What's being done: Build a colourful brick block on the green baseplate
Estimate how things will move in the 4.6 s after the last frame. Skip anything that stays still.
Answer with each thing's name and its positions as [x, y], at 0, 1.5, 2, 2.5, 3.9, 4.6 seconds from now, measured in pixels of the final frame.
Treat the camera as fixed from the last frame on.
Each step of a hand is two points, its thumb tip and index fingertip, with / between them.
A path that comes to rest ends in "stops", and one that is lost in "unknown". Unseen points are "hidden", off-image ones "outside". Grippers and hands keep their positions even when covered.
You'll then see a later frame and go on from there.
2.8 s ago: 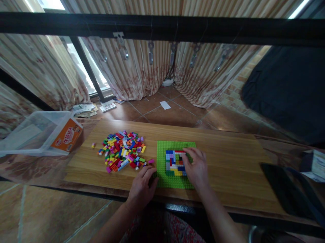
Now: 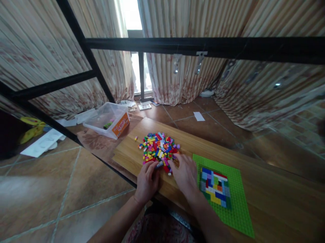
light blue brick: hidden hidden hidden [175, 171] [206, 188] [226, 178]
left hand: [157, 171]/[160, 163] [158, 140]/[164, 138] [160, 143]/[162, 144] [176, 167]/[180, 167] [204, 186]/[203, 183] [217, 174]/[221, 174]
right hand: [170, 162]/[174, 157] [184, 169]/[181, 168] [186, 169]/[181, 168] [178, 171]/[174, 170] [211, 193]/[206, 187] [234, 183]/[226, 182]

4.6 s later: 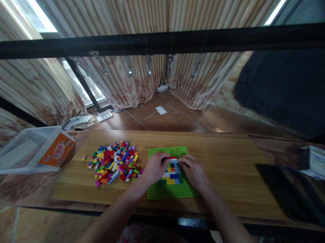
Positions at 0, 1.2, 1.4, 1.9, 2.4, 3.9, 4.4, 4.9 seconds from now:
green brick: [135, 181] [135, 181] [135, 181] [135, 181] [135, 181] [136, 183] [185, 180] [154, 190]
left hand: [168, 161]/[171, 159] [169, 160]/[176, 156] [170, 162]/[180, 156] [172, 168]/[181, 160] [171, 167]/[180, 158] [111, 199]/[116, 189] [135, 198]/[141, 187] [113, 185]/[117, 175]
right hand: [180, 162]/[176, 164] [182, 165]/[182, 165] [180, 167]/[180, 164] [181, 169]/[178, 166] [181, 170]/[177, 166] [137, 187]/[135, 186] [187, 186]/[187, 178] [154, 198]/[153, 190]

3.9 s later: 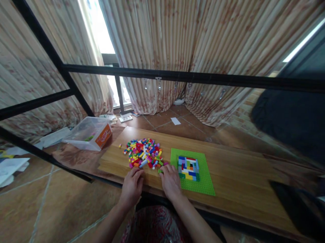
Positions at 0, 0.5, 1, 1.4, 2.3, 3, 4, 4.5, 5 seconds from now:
red brick: hidden hidden hidden hidden hidden hidden [153, 151] [160, 161] [160, 169]
small orange brick: hidden hidden hidden hidden hidden hidden [155, 153] [162, 162] [161, 170]
green brick: [160, 171] [202, 176] [177, 177] [158, 170] [158, 170] [158, 170] [158, 170] hidden hidden
left hand: [141, 178]/[145, 172] [161, 181]/[165, 174] [145, 167]/[148, 161] [141, 173]/[144, 166] [133, 151]/[135, 145] [137, 150]/[140, 150] [153, 150]/[156, 151] [160, 162]/[161, 159] [161, 167]/[161, 169]
right hand: [161, 174]/[159, 173] [205, 180]/[204, 176] [177, 182]/[176, 177] [160, 171]/[158, 168] [164, 158]/[162, 157] [160, 151]/[157, 151] [156, 155]/[154, 148] [161, 164]/[158, 159] [161, 172]/[157, 168]

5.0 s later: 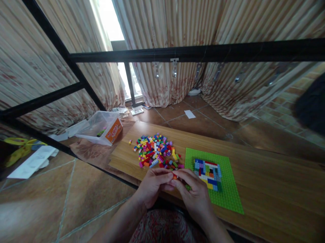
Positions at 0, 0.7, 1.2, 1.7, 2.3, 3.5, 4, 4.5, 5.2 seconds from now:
red brick: [174, 175] [168, 172] [169, 168] [170, 165] hidden [162, 173] [186, 185] [215, 172] hidden
small orange brick: [175, 178] [178, 165] hidden hidden hidden hidden hidden hidden hidden
left hand: [175, 175]/[175, 175] [167, 169]/[169, 171] [161, 160]/[160, 159] [173, 164]/[171, 163] [158, 158]/[157, 157] [163, 170]/[162, 170] [188, 180]/[184, 177] [199, 175]/[201, 171] [206, 180]/[212, 168]
right hand: [174, 180]/[170, 174] [177, 166]/[174, 164] [170, 157]/[166, 156] [174, 166]/[167, 163] [185, 180]/[180, 177] [172, 154]/[173, 147] [188, 190]/[183, 180] [217, 176]/[215, 169] [214, 171]/[211, 164]

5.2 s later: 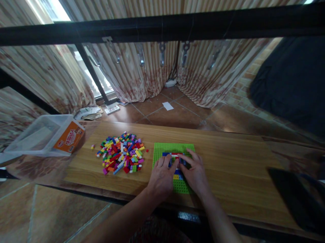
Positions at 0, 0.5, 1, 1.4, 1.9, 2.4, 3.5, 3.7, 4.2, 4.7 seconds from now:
small lime green brick: hidden hidden hidden hidden hidden [139, 154] [137, 169] [137, 168] [159, 168] [187, 166]
small yellow brick: hidden hidden hidden hidden hidden [136, 153] [137, 174] [137, 172] [136, 161] hidden
left hand: [173, 173]/[179, 160] [174, 173]/[178, 161] [167, 181]/[171, 164] [134, 192]/[142, 182] [131, 184]/[138, 176] [130, 182]/[137, 175] [135, 171]/[140, 166] [136, 169]/[140, 166] [135, 157]/[138, 155] [141, 154]/[147, 154]
right hand: [180, 162]/[178, 155] [183, 159]/[181, 154] [181, 159]/[179, 154] [142, 159]/[137, 152] [140, 157]/[137, 153] [139, 156]/[137, 152] [138, 170]/[136, 165] [141, 167]/[141, 162] [157, 172]/[160, 162] [186, 169]/[187, 163]

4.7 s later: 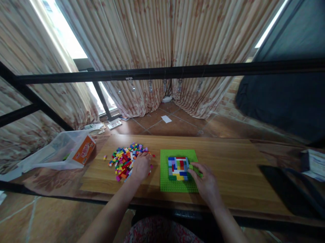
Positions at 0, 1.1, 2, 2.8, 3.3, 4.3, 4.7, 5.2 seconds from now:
small lime green brick: [191, 167] [186, 163] [186, 163] hidden hidden hidden hidden hidden
left hand: [149, 160]/[154, 160] [177, 175]/[181, 165] [179, 175]/[181, 164] [180, 177]/[185, 165] [179, 179]/[186, 167] [153, 193]/[157, 183] [131, 183]/[135, 174] [132, 180]/[136, 175]
right hand: [190, 169]/[190, 165] [184, 165]/[186, 158] [186, 164]/[184, 161] [186, 159]/[187, 157] [186, 160]/[185, 158] [167, 175]/[171, 161] [168, 176]/[172, 162] [147, 181]/[144, 173]

